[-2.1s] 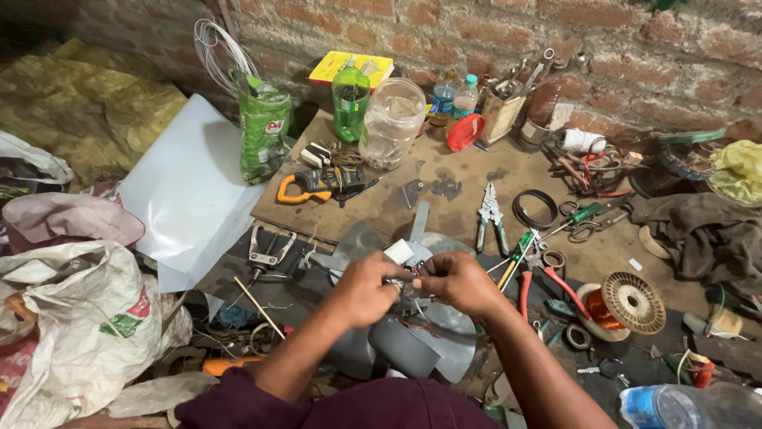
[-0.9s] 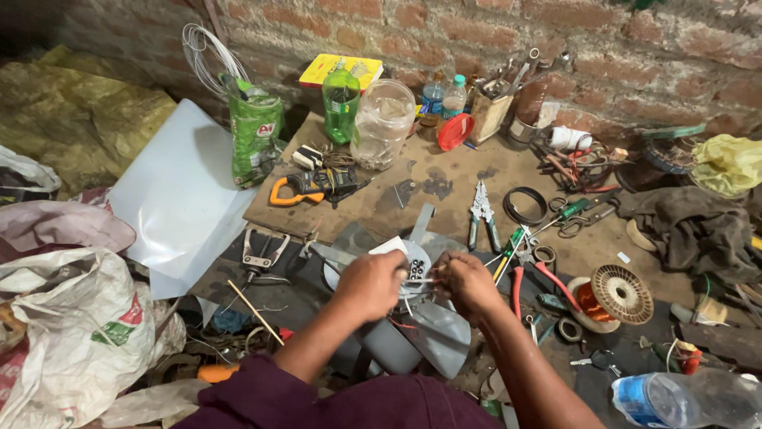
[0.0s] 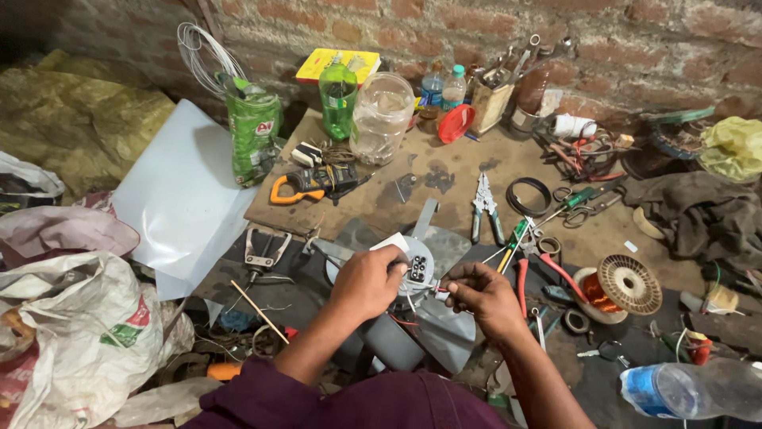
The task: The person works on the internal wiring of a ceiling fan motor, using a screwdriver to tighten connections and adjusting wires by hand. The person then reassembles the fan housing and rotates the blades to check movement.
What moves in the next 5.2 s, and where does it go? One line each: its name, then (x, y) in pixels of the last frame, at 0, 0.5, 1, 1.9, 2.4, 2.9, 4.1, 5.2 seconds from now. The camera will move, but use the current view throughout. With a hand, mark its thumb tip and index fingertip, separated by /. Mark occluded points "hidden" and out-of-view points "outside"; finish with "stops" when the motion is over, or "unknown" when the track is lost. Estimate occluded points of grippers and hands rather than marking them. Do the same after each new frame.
left hand: (404, 268)/(402, 262) (401, 266)/(399, 260) (400, 264)/(398, 259) (404, 277)/(405, 276) (388, 273)/(396, 272) (393, 274)/(398, 267) (402, 278)/(403, 269) (405, 280)/(404, 272)
right hand: (450, 289)/(449, 281) (454, 281)/(453, 281) (448, 292)/(449, 296) (431, 268)/(451, 270) (417, 303)/(410, 295) (408, 286)/(411, 278) (414, 273)/(419, 276) (416, 278)/(421, 274)

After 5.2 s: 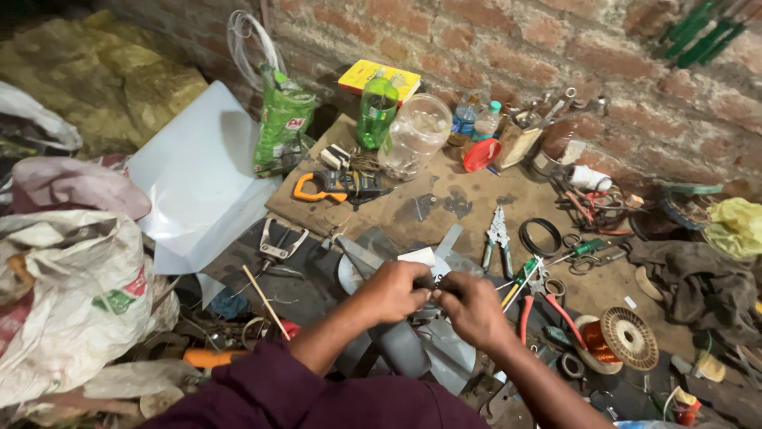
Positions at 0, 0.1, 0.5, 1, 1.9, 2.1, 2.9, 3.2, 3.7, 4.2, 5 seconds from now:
left hand: (427, 294)/(426, 286) (427, 293)/(425, 287) (430, 292)/(431, 282) (431, 292)/(430, 282) (431, 290)/(430, 283) (430, 296)/(430, 284) (426, 288)/(430, 281) (431, 294)/(429, 284) (449, 305)/(453, 294) (441, 296)/(438, 293) (446, 304)/(442, 301)
right hand: (438, 294)/(442, 291) (439, 285)/(439, 290) (450, 302)/(448, 291) (459, 290)/(460, 284) (456, 305)/(448, 295) (447, 301)/(450, 299) (452, 300)/(444, 286) (469, 289)/(467, 290) (464, 312)/(463, 313) (463, 322)/(468, 318) (454, 313)/(459, 314)

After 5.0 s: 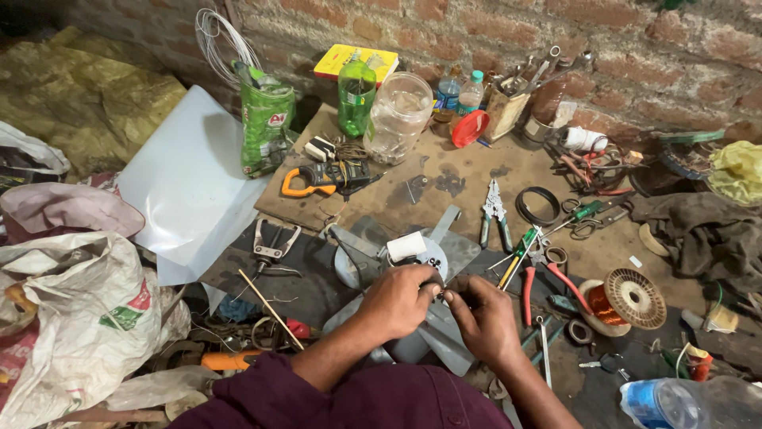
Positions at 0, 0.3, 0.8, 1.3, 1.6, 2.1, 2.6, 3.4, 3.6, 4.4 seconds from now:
left hand: (437, 287)/(435, 284) (439, 303)/(443, 289) (436, 297)/(438, 289) (436, 302)/(437, 290) (434, 297)/(434, 288) (431, 299)/(433, 291) (436, 297)/(436, 287) (434, 295)/(432, 289) (433, 296)/(432, 290) (400, 287)/(399, 273)
right hand: (449, 295)/(454, 295) (452, 289)/(454, 301) (458, 309)/(459, 293) (442, 307)/(443, 303) (457, 310)/(456, 290) (453, 293)/(450, 310) (444, 294)/(443, 304) (446, 295)/(448, 304) (451, 291)/(460, 301) (456, 302)/(461, 317)

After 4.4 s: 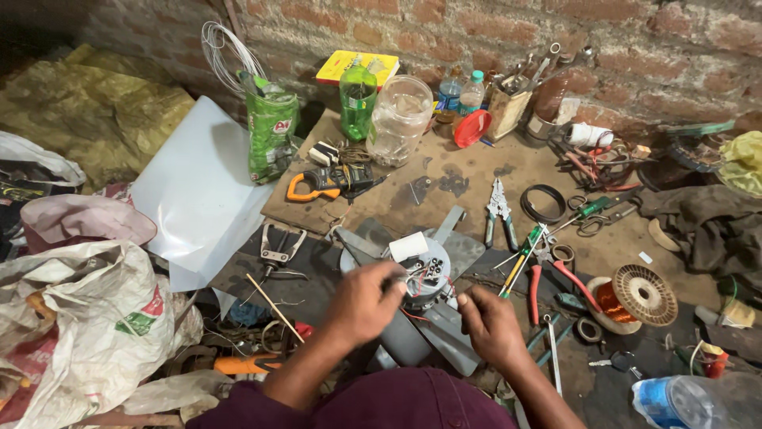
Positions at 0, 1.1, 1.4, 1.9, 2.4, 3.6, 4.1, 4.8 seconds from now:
left hand: (403, 285)/(403, 271) (439, 294)/(447, 289) (433, 295)/(438, 293) (438, 298)/(439, 295) (439, 305)/(438, 298) (439, 303)/(443, 300) stops
right hand: (461, 299)/(465, 313) (453, 322)/(451, 313) (453, 305)/(452, 297) (452, 302)/(450, 293) (453, 308)/(460, 302) (455, 310)/(457, 313) (458, 312)/(463, 305) (456, 314)/(465, 311)

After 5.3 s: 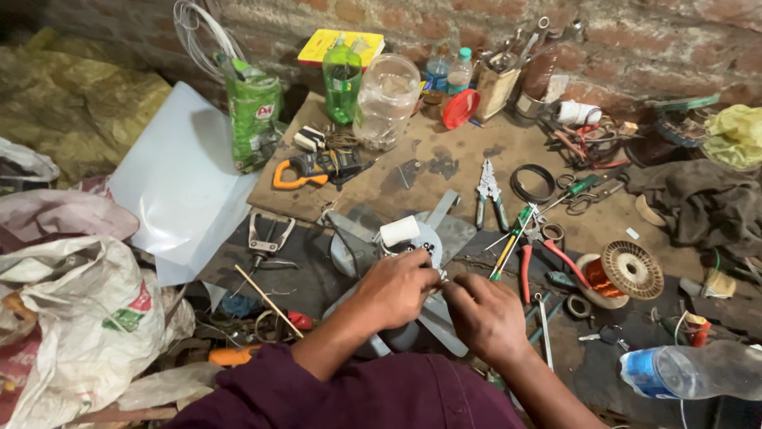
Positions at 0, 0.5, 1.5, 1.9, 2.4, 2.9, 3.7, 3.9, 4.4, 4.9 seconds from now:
left hand: (430, 288)/(436, 283) (424, 284)/(428, 275) (404, 270)/(404, 263) (401, 268)/(406, 260) (401, 264)/(403, 258) (403, 257)/(400, 266) (408, 257)/(404, 265) (408, 256)/(405, 265) (411, 258)/(409, 266) (407, 267)/(403, 269)
right hand: (455, 301)/(447, 288) (446, 278)/(446, 297) (436, 264)/(442, 265) (433, 271)/(439, 258) (426, 269)/(431, 264) (449, 268)/(455, 258) (447, 284)/(457, 267) (445, 282)/(455, 265) (446, 281)/(457, 263) (472, 312)/(482, 298)

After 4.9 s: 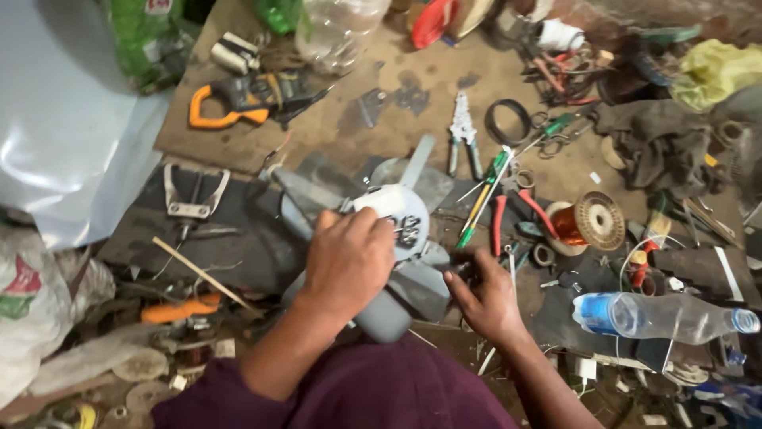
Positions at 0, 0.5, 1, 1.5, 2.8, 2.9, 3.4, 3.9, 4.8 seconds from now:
grey fan motor with blades and wiring: (387, 234) (404, 245) (412, 250) (407, 243) (390, 232) (388, 230) (391, 228) (393, 229) (385, 230)
long green-handled screwdriver: (483, 200) (483, 200) (483, 200) (483, 200) (578, 228) (571, 231) (551, 222) (530, 224) (491, 193)
left hand: (389, 240)/(384, 243) (392, 255)/(386, 249) (395, 256)/(390, 246) (390, 250)/(385, 239) (393, 233)/(383, 229) (392, 233)/(383, 228) (393, 233)/(387, 227) (392, 234)/(386, 227) (391, 227)/(386, 229)
right hand: (450, 276)/(459, 261) (521, 296)/(527, 293) (519, 330)/(524, 332) (542, 350)/(548, 354) (638, 230)/(638, 202) (634, 231)/(634, 201) (615, 230)/(616, 192) (570, 228)/(566, 212) (532, 172)/(538, 161)

